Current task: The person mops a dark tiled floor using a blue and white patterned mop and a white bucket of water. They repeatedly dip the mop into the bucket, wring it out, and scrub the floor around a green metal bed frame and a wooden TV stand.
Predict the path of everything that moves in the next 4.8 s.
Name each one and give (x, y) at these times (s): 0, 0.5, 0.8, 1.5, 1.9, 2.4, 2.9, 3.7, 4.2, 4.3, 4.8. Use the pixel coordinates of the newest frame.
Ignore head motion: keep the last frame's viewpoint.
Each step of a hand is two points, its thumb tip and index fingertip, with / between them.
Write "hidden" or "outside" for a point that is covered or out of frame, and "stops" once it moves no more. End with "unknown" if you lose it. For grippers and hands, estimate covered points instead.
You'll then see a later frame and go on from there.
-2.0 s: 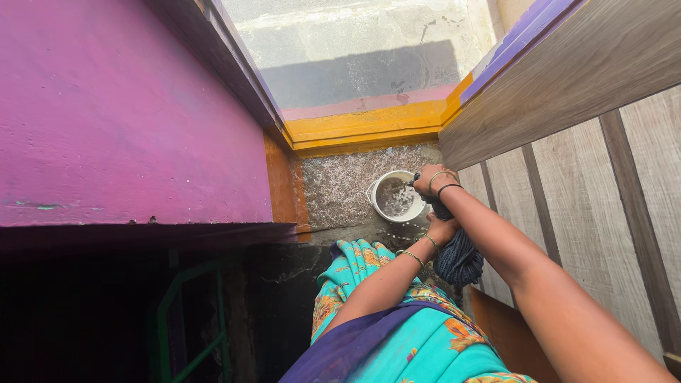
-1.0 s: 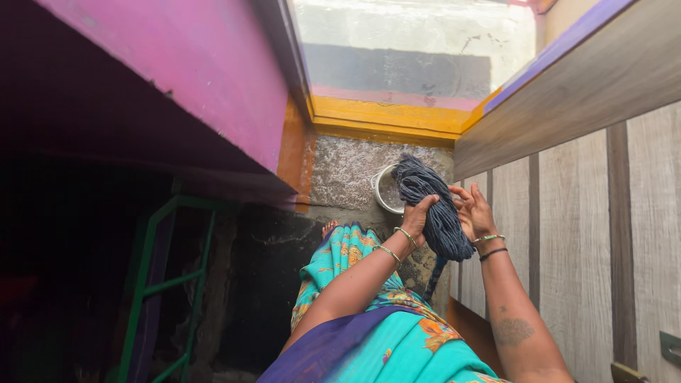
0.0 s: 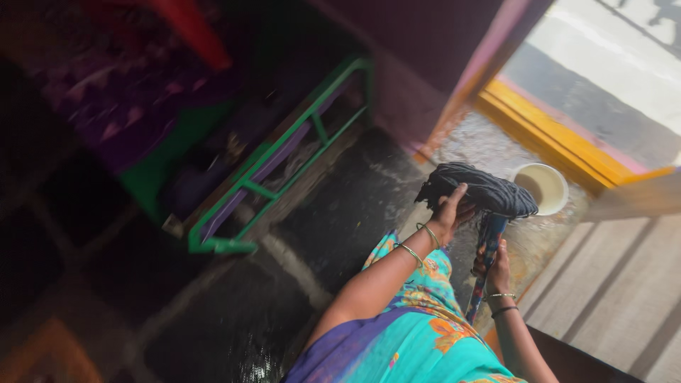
blue patterned string mop: (492, 220) (463, 208) (454, 205) (354, 215) (265, 232) (187, 250) (115, 279) (21, 335) (26, 346) (14, 341) outside
left hand: (465, 185)/(471, 189) (436, 197)/(429, 176) (416, 205)/(410, 185) (304, 246)/(302, 226) (226, 281)/(224, 260) (173, 288)/(171, 269) (100, 298)/(98, 280) (17, 341)/outside (53, 344)/(43, 320) (43, 339)/(46, 324) outside
right hand: (506, 237)/(483, 251) (472, 222)/(451, 238) (463, 217)/(442, 235) (360, 222)/(349, 243) (272, 236)/(270, 259) (194, 251)/(199, 274) (115, 288)/(115, 288) outside (8, 350)/(13, 344) outside outside

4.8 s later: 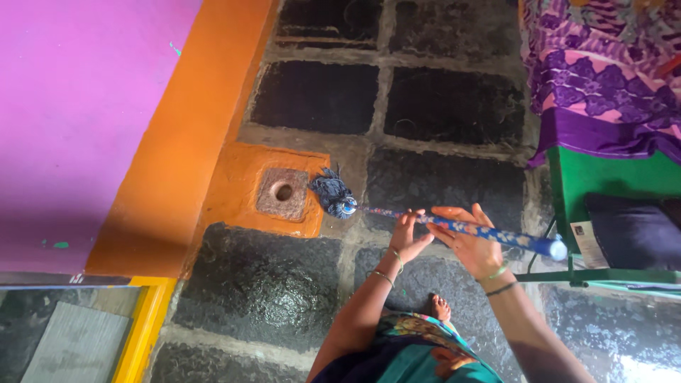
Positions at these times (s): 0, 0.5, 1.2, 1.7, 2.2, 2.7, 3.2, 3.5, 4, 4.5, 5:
blue patterned string mop: (424, 219) (409, 236) (402, 298) (422, 344) (369, 350) outside outside (184, 366) (259, 345) outside outside
left hand: (430, 237)/(422, 211) (426, 222)/(417, 223) (409, 269)/(402, 275) (430, 313)/(424, 312) (374, 316)/(367, 321) (234, 346)/(229, 348) (204, 340)/(198, 339) (218, 322)/(209, 316) (306, 298)/(297, 280) (388, 362)/(396, 345) (354, 350)/(353, 346)
right hand: (477, 205)/(442, 210) (503, 250)/(454, 265) (478, 366)/(434, 365) outside outside outside outside outside outside outside outside

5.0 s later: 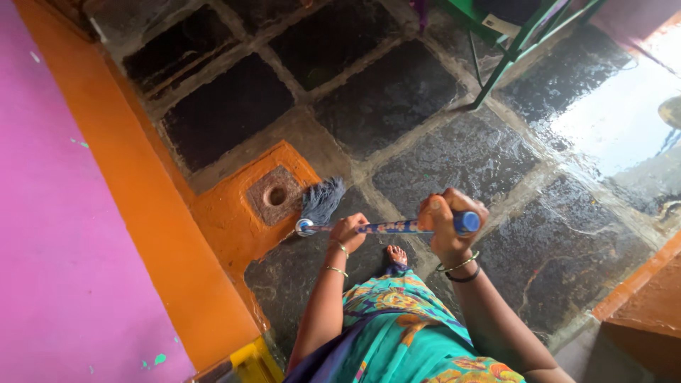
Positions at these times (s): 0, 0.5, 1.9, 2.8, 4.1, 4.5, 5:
blue patterned string mop: (372, 228) (306, 252) (301, 185) (300, 173) (287, 188) stops
left hand: (367, 225)/(365, 224) (295, 240)/(297, 236) (303, 180)/(297, 176) (309, 165)/(293, 169) (299, 172)/(290, 178) stops
right hand: (436, 196)/(440, 220) (338, 263)/(357, 262) (358, 169)/(364, 159) (349, 159)/(357, 158) (312, 169)/(319, 174) (308, 190)/(325, 181) (310, 183)/(330, 175)

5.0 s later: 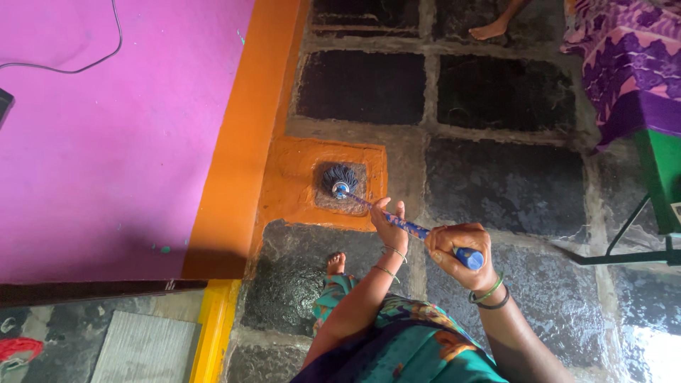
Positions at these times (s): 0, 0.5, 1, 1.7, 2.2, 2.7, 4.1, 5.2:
blue patterned string mop: (396, 220) (419, 208) (415, 226) (429, 216) (419, 226) (431, 214) (417, 231) (421, 225)
left hand: (402, 203)/(388, 200) (426, 184)/(415, 188) (432, 223)/(419, 221) (450, 203)/(434, 212) (434, 236)/(427, 227) (455, 202)/(439, 201) (425, 247)/(407, 236) (424, 234)/(414, 227)
right hand: (433, 252)/(455, 261) (505, 273)/(507, 275) (458, 260)/(473, 262) (498, 215)/(502, 226) (464, 249)/(472, 258) (487, 202)/(486, 226) (441, 256)/(457, 266) (467, 270)/(472, 272)

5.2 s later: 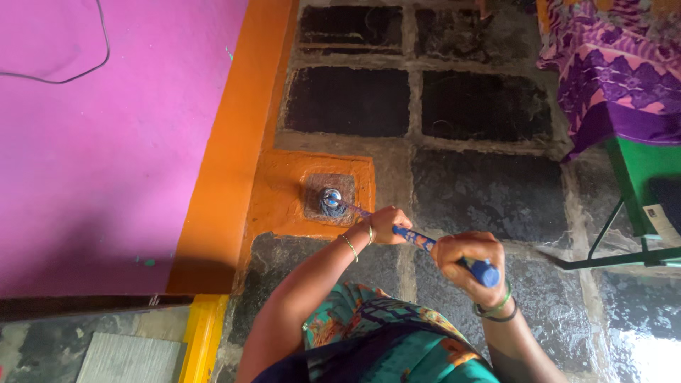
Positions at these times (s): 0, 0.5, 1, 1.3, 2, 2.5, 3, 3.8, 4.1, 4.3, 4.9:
blue patterned string mop: (402, 231) (397, 220) (399, 237) (384, 231) (404, 239) (395, 238) (443, 219) (376, 176) (339, 131) (327, 123) (327, 117)
left hand: (407, 240)/(398, 234) (404, 216)/(392, 212) (408, 246)/(396, 245) (398, 227)/(389, 227) (413, 253)/(400, 249) (398, 234)/(382, 226) (450, 204)/(438, 193) (389, 188)/(388, 187) (357, 133)/(353, 137) (337, 125)/(332, 126) (332, 131)/(321, 127)
right hand: (442, 270)/(449, 273) (449, 231)/(447, 246) (435, 283)/(444, 283) (413, 252)/(416, 256) (458, 272)/(459, 274) (459, 264)/(457, 273) (571, 306)/(571, 301) (393, 166)/(396, 174) (350, 147)/(357, 154) (358, 141)/(359, 143) (355, 89)/(364, 98)

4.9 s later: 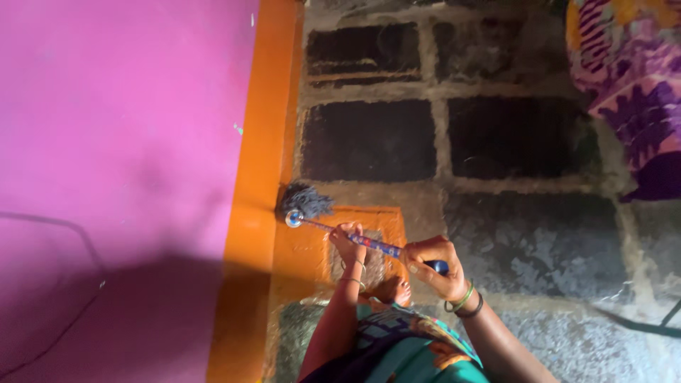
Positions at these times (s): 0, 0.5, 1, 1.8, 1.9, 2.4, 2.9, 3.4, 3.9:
blue patterned string mop: (360, 240) (415, 197) (494, 196) (442, 163) (422, 162) (349, 159) (352, 146) (412, 112) (487, 113)
left hand: (358, 224)/(347, 223) (414, 186)/(412, 186) (507, 219)/(499, 212) (440, 173)/(437, 176) (423, 169)/(419, 172) (352, 167)/(351, 168) (359, 152)/(355, 145) (410, 124)/(409, 112) (496, 144)/(488, 137)
right hand: (411, 268)/(422, 272) (470, 229)/(484, 212) (545, 215)/(543, 208) (501, 143)/(493, 163) (474, 137)/(466, 161) (394, 141)/(390, 159) (393, 138)/(401, 153) (469, 114)/(470, 120) (523, 104)/(528, 102)

